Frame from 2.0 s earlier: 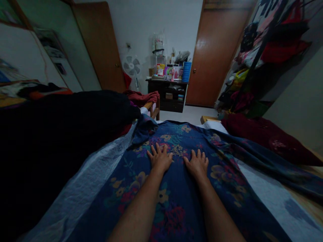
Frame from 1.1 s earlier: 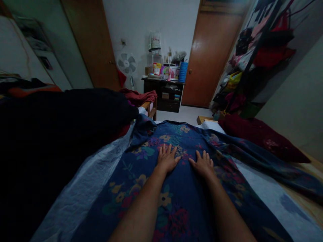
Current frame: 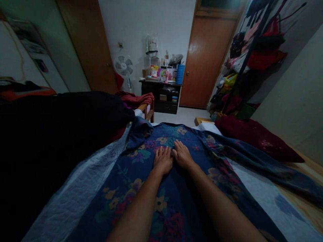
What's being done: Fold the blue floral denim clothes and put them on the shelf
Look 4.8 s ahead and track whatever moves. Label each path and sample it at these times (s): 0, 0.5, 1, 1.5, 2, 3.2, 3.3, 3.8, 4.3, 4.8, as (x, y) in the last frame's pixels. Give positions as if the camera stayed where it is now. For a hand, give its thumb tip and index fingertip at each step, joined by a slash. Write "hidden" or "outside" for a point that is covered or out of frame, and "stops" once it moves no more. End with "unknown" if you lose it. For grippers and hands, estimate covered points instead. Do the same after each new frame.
right hand: (174, 151)/(175, 143) (181, 146)/(184, 140) (188, 147)/(193, 142) (188, 156)/(194, 150) (178, 183)/(180, 170) (189, 209)/(190, 188) (192, 206)/(196, 187) (195, 219)/(197, 196) (197, 239)/(183, 222) outside/(180, 228)

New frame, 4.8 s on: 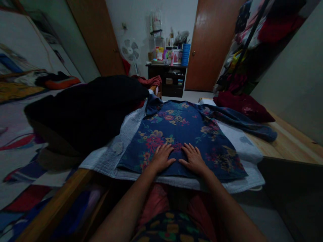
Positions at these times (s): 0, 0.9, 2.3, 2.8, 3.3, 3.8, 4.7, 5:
left hand: (175, 160)/(174, 149) (175, 162)/(174, 150) (162, 146)/(159, 137) (189, 165)/(189, 152) (189, 165)/(189, 152) (201, 172)/(203, 160) (214, 160)/(219, 156) (210, 152)/(205, 146)
right hand: (179, 160)/(181, 148) (190, 159)/(189, 151) (197, 161)/(200, 152) (202, 164)/(203, 154) (214, 166)/(212, 158) (234, 159)/(238, 155) (227, 163)/(220, 159) (215, 166)/(208, 162)

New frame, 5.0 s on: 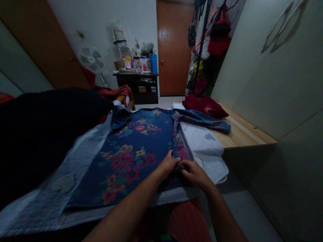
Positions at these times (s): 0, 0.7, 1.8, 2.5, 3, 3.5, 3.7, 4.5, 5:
blue floral denim shirt: (140, 148) (152, 139) (150, 140) (142, 145) (138, 149) (137, 149) stops
left hand: (180, 157)/(176, 151) (180, 136)/(183, 131) (177, 140)/(177, 138) (161, 130)/(159, 127) (134, 130)/(131, 125) (129, 123)/(124, 114) (124, 127)/(119, 119) (113, 120)/(106, 110) (109, 117)/(102, 109)
right hand: (184, 171)/(178, 169) (191, 157)/(188, 158) (200, 127)/(197, 123) (171, 163)/(174, 162) (174, 166)/(173, 164) (173, 165)/(171, 163) (171, 168)/(169, 166) (169, 164)/(166, 163) (164, 167)/(160, 165)

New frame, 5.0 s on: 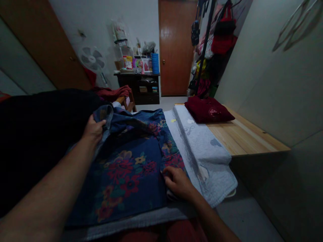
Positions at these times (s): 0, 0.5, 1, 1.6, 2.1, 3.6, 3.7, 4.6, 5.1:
left hand: (107, 121)/(99, 112) (136, 139)/(134, 133) (162, 136)/(161, 136) (158, 140)/(152, 131) (162, 157)/(166, 150) (164, 176)/(167, 168) (160, 166)/(163, 162) (156, 135)/(157, 129) (153, 136)/(153, 129)
right hand: (166, 178)/(161, 176) (163, 182)/(159, 179) (164, 182)/(159, 180) (161, 191)/(156, 186) (172, 179)/(171, 164) (174, 169)/(170, 161) (171, 167)/(169, 156) (168, 169)/(166, 157) (164, 137)/(161, 134)

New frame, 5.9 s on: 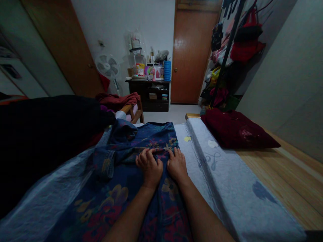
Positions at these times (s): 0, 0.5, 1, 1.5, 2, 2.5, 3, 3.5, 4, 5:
blue floral denim shirt: (132, 183) (138, 179) (143, 175) (144, 174) stops
left hand: (158, 160)/(155, 151) (169, 128)/(169, 123) (173, 125)/(176, 123) (172, 127)/(175, 124) (172, 129)/(177, 129) (175, 129)/(177, 130) (178, 139)/(179, 136) (178, 132)/(176, 126) (175, 127)/(178, 125) (180, 138)/(178, 133)
right hand: (169, 160)/(169, 151) (176, 155)/(173, 150) (179, 156)/(176, 150) stops

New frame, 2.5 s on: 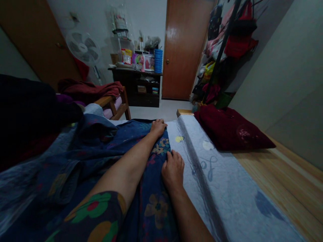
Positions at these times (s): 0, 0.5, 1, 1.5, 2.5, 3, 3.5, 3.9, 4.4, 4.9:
left hand: (165, 127)/(168, 128) (169, 140)/(170, 135) (168, 130)/(167, 124) (165, 125)/(168, 122) (171, 138)/(169, 131) (171, 134)/(170, 130) (169, 132)/(167, 130) (167, 131)/(166, 130) (168, 134)/(167, 129) (169, 134)/(167, 128)

